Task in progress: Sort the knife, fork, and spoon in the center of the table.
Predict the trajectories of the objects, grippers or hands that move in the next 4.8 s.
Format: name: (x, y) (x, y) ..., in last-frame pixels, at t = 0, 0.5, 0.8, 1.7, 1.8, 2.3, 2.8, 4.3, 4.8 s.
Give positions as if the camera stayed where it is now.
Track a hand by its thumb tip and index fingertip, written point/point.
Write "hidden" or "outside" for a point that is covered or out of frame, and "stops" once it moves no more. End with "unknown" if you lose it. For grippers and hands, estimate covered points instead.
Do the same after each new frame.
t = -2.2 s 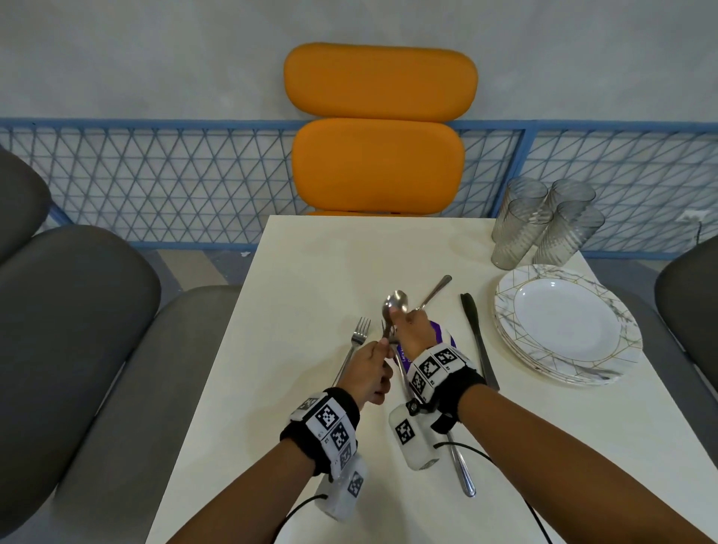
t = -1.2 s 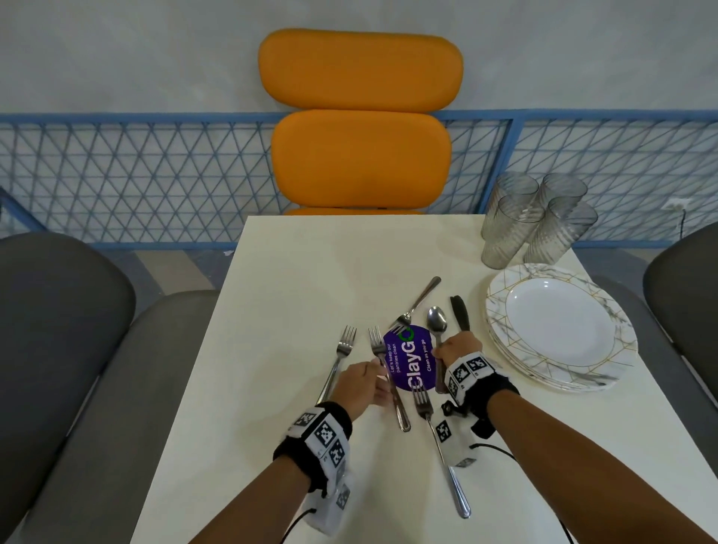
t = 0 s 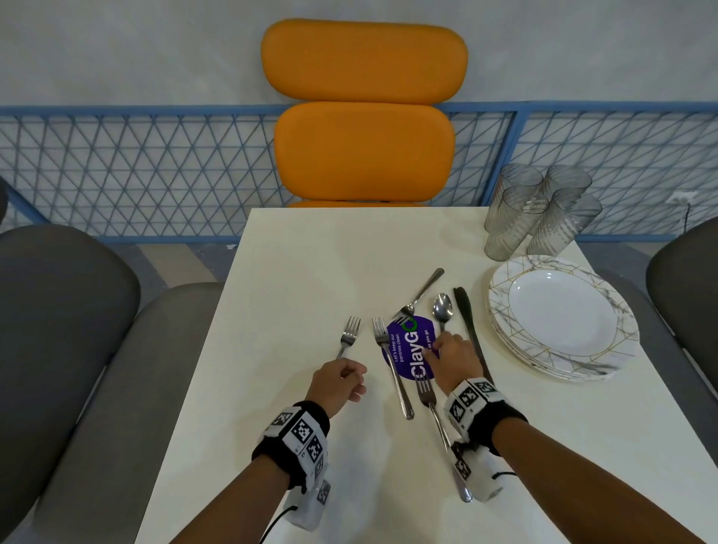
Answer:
metal fork: (443, 437) (407, 407) (350, 349) (305, 339) (301, 336) (308, 341) (282, 343) (295, 337) (354, 345)
metal fork: (343, 349) (343, 349) (343, 349) (343, 349) (343, 349) (343, 349) (319, 386) hidden hidden
metal fork: (393, 368) (393, 368) (393, 368) (364, 351) (340, 351) hidden hidden hidden hidden
metal fork: (418, 296) (418, 296) (418, 296) (418, 296) (418, 296) (418, 296) (418, 296) hidden (360, 329)
left hand: (355, 375)/(366, 373) (375, 358)/(383, 367) (362, 349)/(376, 354) (318, 343)/(331, 342) (314, 337)/(327, 338) (323, 335)/(339, 342) (296, 346)/(312, 343) (305, 341)/(321, 341) (354, 321)/(374, 338)
right hand: (423, 348)/(438, 341) (406, 337)/(401, 338) (381, 300)/(371, 297) (363, 329)/(370, 332) (353, 313)/(362, 318) (334, 298)/(347, 304) (351, 337)/(344, 333) (343, 330)/(346, 331) (354, 310)/(365, 310)

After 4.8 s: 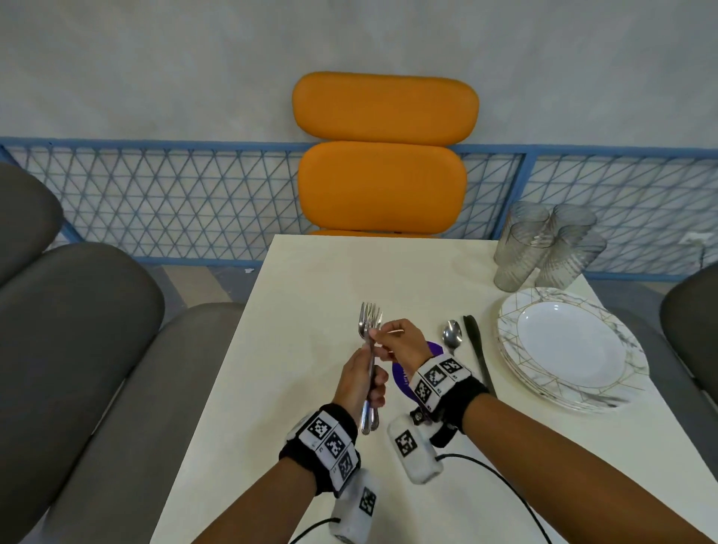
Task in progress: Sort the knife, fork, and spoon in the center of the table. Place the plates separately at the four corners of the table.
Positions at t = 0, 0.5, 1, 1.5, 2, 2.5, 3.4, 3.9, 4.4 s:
metal fork: (369, 357) (405, 345) (413, 343) (425, 349) (424, 346) (427, 342) (429, 349) stops
white marble-rimmed plate: (571, 347) (571, 347) (571, 347) (571, 347) (571, 347) (571, 347) (566, 349) (573, 366) (482, 355)
left hand: (368, 340)/(386, 357) (403, 350)/(408, 377) (411, 363)/(416, 385) (430, 377)/(430, 385) (375, 367)/(378, 369) (371, 375)/(379, 373) (432, 409)/(444, 407) (466, 388)/(475, 387) (411, 351)/(421, 352)
right hand: (369, 330)/(379, 331) (411, 324)/(410, 339) (404, 343)/(413, 365) (424, 351)/(427, 360) (421, 360)/(433, 354) (427, 358)/(434, 359) (589, 376)/(578, 407) (598, 400)/(613, 401) (529, 377)/(525, 362)

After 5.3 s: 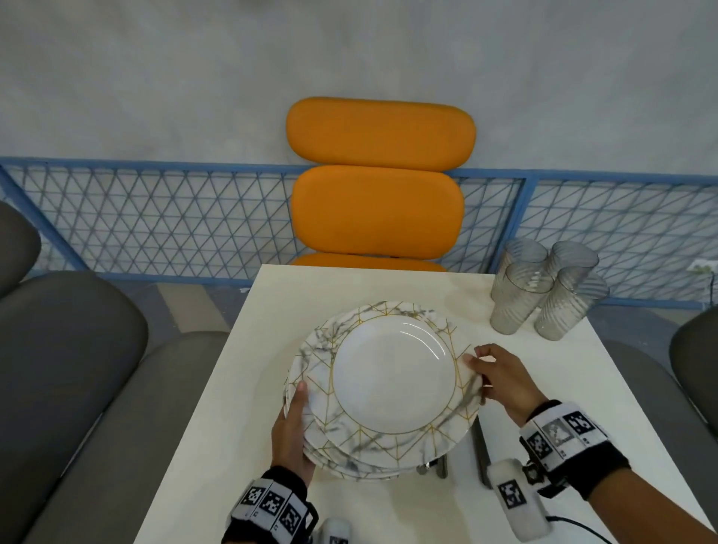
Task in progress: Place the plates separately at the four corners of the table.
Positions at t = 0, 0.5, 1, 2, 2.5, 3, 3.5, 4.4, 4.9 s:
white marble-rimmed plate: (392, 379) (412, 296) (403, 308) stops
white marble-rimmed plate: hidden (301, 395) (298, 400) (332, 425) (330, 396) (278, 427) (279, 432) hidden hidden
white marble-rimmed plate: hidden hidden hidden hidden (158, 499) (78, 513) (156, 490) outside outside
white marble-rimmed plate: hidden hidden hidden hidden hidden hidden hidden (232, 465) (285, 467)
left hand: (310, 383)/(315, 381) (241, 387)/(248, 394) (234, 390)/(236, 402) (229, 458)/(246, 467) outside outside outside (152, 515)/(169, 517) (214, 507)/(223, 504)
right hand: (465, 353)/(471, 357) (455, 311)/(462, 313) (429, 326)/(439, 328) (394, 406)/(394, 399) (375, 418)/(384, 412) (316, 446)/(337, 437) (313, 450)/(334, 441) outside outside

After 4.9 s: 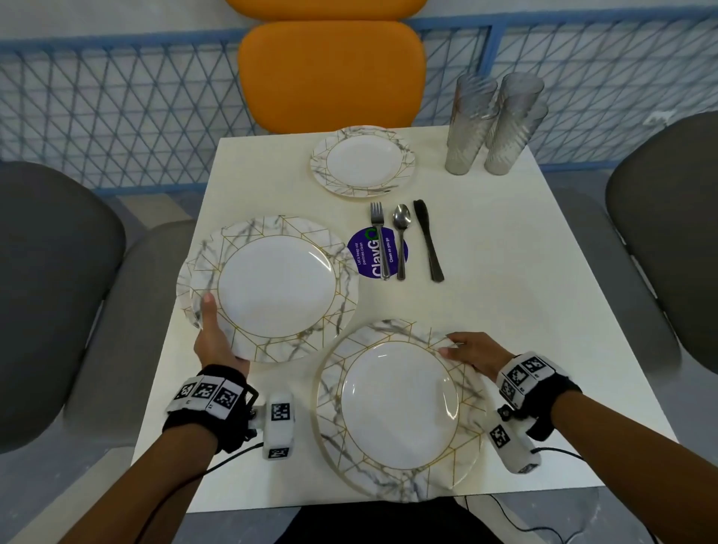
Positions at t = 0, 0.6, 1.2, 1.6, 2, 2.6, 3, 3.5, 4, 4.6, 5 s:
white marble-rimmed plate: hidden (236, 283) (236, 283) (236, 283) (236, 283) (236, 283) (236, 283) (236, 283) (236, 283) (236, 283) (253, 285)
white marble-rimmed plate: (401, 407) (407, 384) stops
white marble-rimmed plate: (273, 287) (400, 265) (504, 256) (507, 255) (507, 254) (510, 259) (517, 250) stops
left hand: (216, 292)/(225, 302) (352, 242)/(359, 242) (466, 255)/(465, 254) (465, 263)/(456, 241) (467, 263)/(458, 241) (433, 242)/(434, 226) (334, 202)/(328, 188) (337, 191)/(328, 182) (340, 190)/(331, 180) (278, 210)/(272, 194) (194, 331)/(172, 320)
right hand: (436, 352)/(433, 344) (476, 283)/(475, 278) (567, 280)/(579, 269) (568, 280)/(583, 271) (569, 280)/(581, 272) (559, 261)/(574, 246) (422, 193)/(419, 180) (406, 183)/(404, 180) (410, 184)/(408, 182) (380, 204)/(368, 189) (318, 267)/(303, 252)

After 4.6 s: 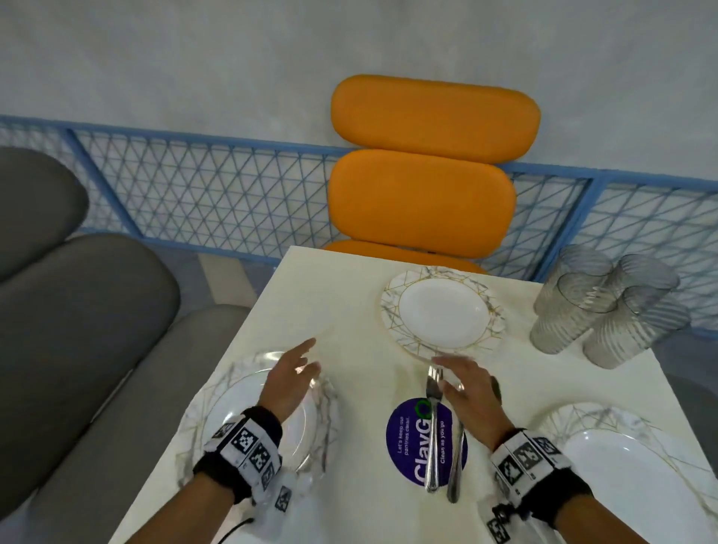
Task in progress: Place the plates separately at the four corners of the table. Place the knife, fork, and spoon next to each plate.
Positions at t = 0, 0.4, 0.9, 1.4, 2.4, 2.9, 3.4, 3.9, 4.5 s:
white marble-rimmed plate: (258, 424) (269, 427) (283, 406) (274, 409) (267, 413) stops
bunch of table knives: (496, 390) (496, 390) (496, 390) (496, 390) (496, 390) (496, 390) (496, 390) (494, 418) (510, 486)
left hand: (317, 363)/(317, 339) (173, 497)/(159, 465) (200, 465)/(201, 423) (197, 462)/(187, 426) outside outside outside (422, 493)/(428, 477) (459, 504)/(463, 514)
right hand: (441, 382)/(430, 360) (346, 450)/(333, 419) (337, 451)/(338, 420) (334, 452)/(336, 421) outside outside outside (500, 483)/(504, 466) (509, 517)/outside

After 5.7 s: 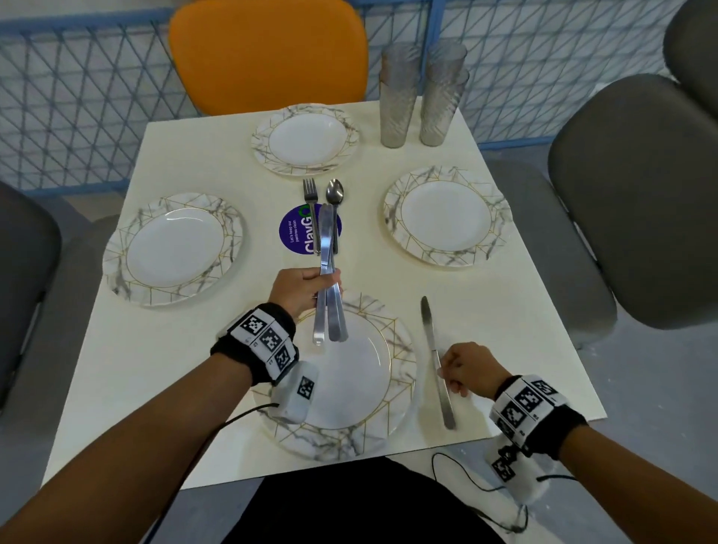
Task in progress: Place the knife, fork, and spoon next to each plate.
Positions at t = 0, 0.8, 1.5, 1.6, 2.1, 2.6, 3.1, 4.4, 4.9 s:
bunch of table knives: (329, 275) (321, 279) (328, 280) (328, 280) (328, 279) (262, 286) (114, 304) outside outside
table knife: (438, 362) (435, 368) (430, 375) (430, 374) (428, 372) (401, 375) stops
table knife: hidden hidden hidden hidden hidden hidden (181, 310) (175, 318) (157, 322)
left hand: (339, 274)/(339, 274) (333, 276)/(332, 279) (338, 279)/(339, 279) (338, 278)/(338, 279) (336, 279)/(338, 280) (274, 284)/(279, 287) (132, 308)/(135, 305) (5, 312)/(11, 305) (1, 319)/(8, 311)
right hand: (450, 372)/(448, 376) (444, 370)/(442, 354) (429, 406)/(423, 341) (429, 404)/(423, 341) (425, 377)/(429, 323) (300, 250)/(302, 236) (222, 261)/(215, 257) (129, 355)/(146, 313) (114, 360)/(130, 320)

